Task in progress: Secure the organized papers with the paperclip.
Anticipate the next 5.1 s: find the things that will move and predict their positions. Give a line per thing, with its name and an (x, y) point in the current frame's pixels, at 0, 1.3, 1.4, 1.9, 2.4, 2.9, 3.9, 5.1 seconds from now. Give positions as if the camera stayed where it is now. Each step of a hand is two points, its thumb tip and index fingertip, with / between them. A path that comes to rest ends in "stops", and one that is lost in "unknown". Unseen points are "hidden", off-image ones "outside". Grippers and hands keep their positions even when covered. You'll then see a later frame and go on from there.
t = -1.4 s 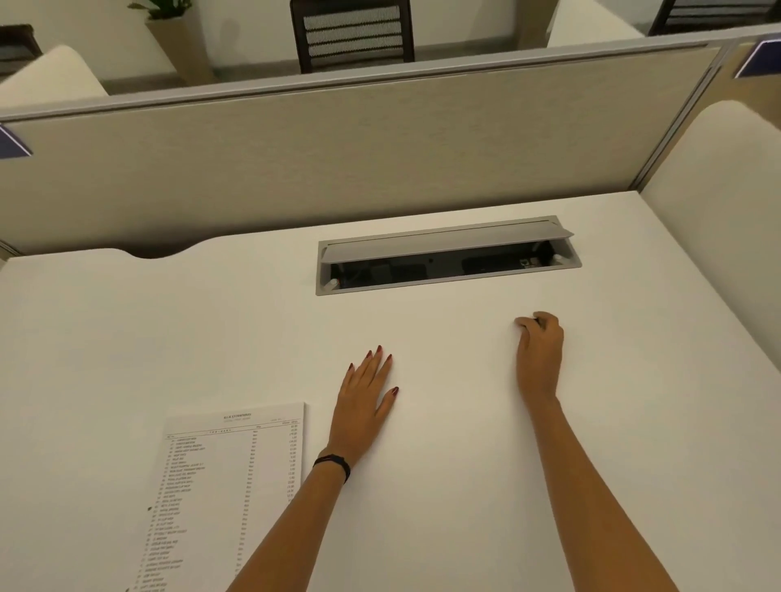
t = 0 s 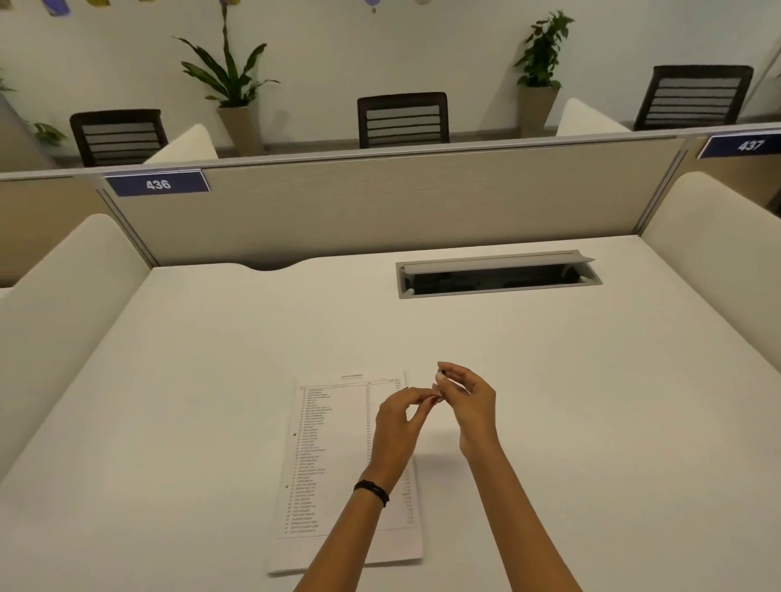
black binder clip: (442, 372) (427, 369) (424, 370) (422, 361) (422, 361) (427, 358) (418, 367) (422, 370)
left hand: (435, 397)/(443, 392) (413, 390)/(413, 385) (410, 385)/(412, 381) (410, 379)/(412, 370) (409, 378)/(413, 366) (418, 377)/(417, 363) (407, 362)/(412, 357) (413, 369)/(420, 368)
right hand: (437, 377)/(439, 364) (425, 372)/(427, 358) (422, 375)/(424, 357) (416, 371)/(425, 350) (421, 372)/(424, 349) (426, 369)/(431, 348) (429, 381)/(423, 359) (431, 378)/(427, 361)

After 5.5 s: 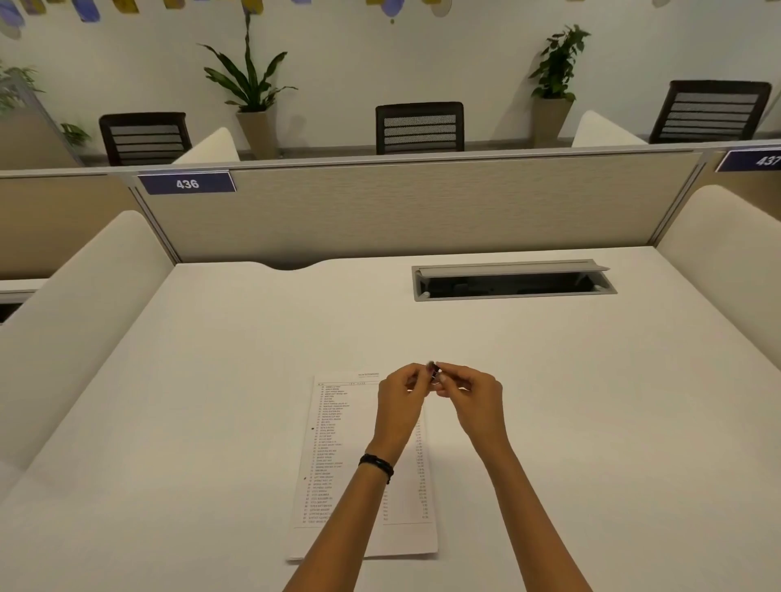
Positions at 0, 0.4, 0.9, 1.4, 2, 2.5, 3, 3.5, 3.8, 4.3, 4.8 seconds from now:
black binder clip: (434, 371) (415, 368) (390, 370) (361, 373) (359, 388) (361, 388) (356, 367) (349, 343) (352, 342) (351, 348) (358, 352)
stack of printed papers: (365, 456) (365, 456) (365, 456) (365, 456) (365, 455) (365, 451) (364, 444) (367, 433) (369, 432) (367, 435) (372, 439)
left hand: (428, 364)/(438, 372) (413, 368)/(419, 365) (388, 368)/(394, 363) (324, 380)/(308, 373) (330, 383)/(312, 380) (326, 377)/(316, 378) (323, 370)/(328, 380) (336, 356)/(340, 359) (341, 352)/(345, 354) (343, 354)/(347, 358) (350, 355)/(354, 359)
right hand: (441, 375)/(435, 362) (425, 372)/(425, 365) (395, 376)/(394, 372) (366, 377)/(370, 370) (365, 395)/(368, 385) (365, 395)/(369, 385) (363, 373)/(365, 361) (356, 339)/(357, 333) (357, 335)/(363, 333) (356, 341)/(355, 332) (362, 348)/(360, 336)

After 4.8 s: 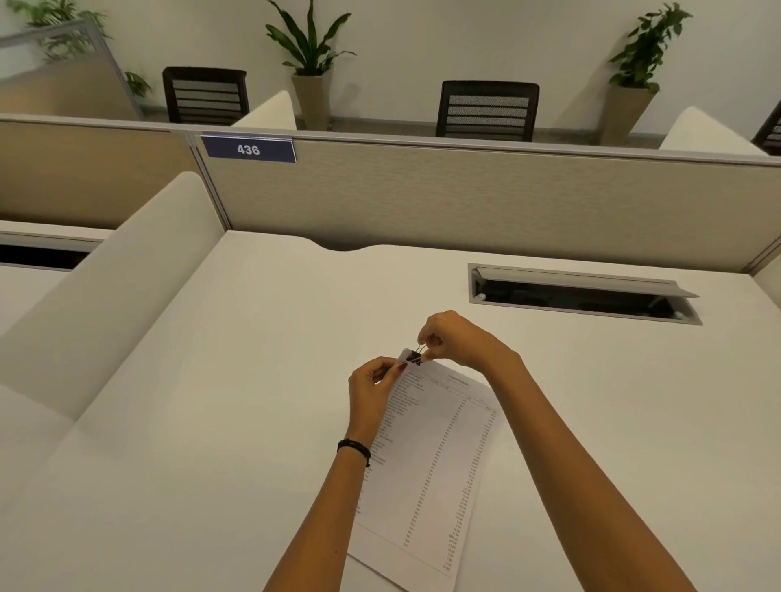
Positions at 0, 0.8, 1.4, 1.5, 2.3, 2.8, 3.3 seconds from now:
black binder clip: (415, 358) (409, 334) (426, 282) (427, 280) (386, 265) (378, 237) (382, 247)
stack of printed papers: (427, 461) (455, 449) (479, 396) (481, 394) (440, 364) (416, 308) (410, 303)
left hand: (408, 362)/(411, 366) (401, 347)/(407, 350) (419, 376)/(420, 368) (419, 379)/(422, 373) (388, 361)/(390, 355) (368, 330)/(361, 316) (369, 317)/(365, 308)
right hand: (421, 356)/(418, 340) (505, 389)/(509, 373) (534, 366)/(532, 364) (536, 362)/(534, 358) (483, 383)/(487, 368) (451, 319)/(455, 311) (445, 315)/(450, 303)

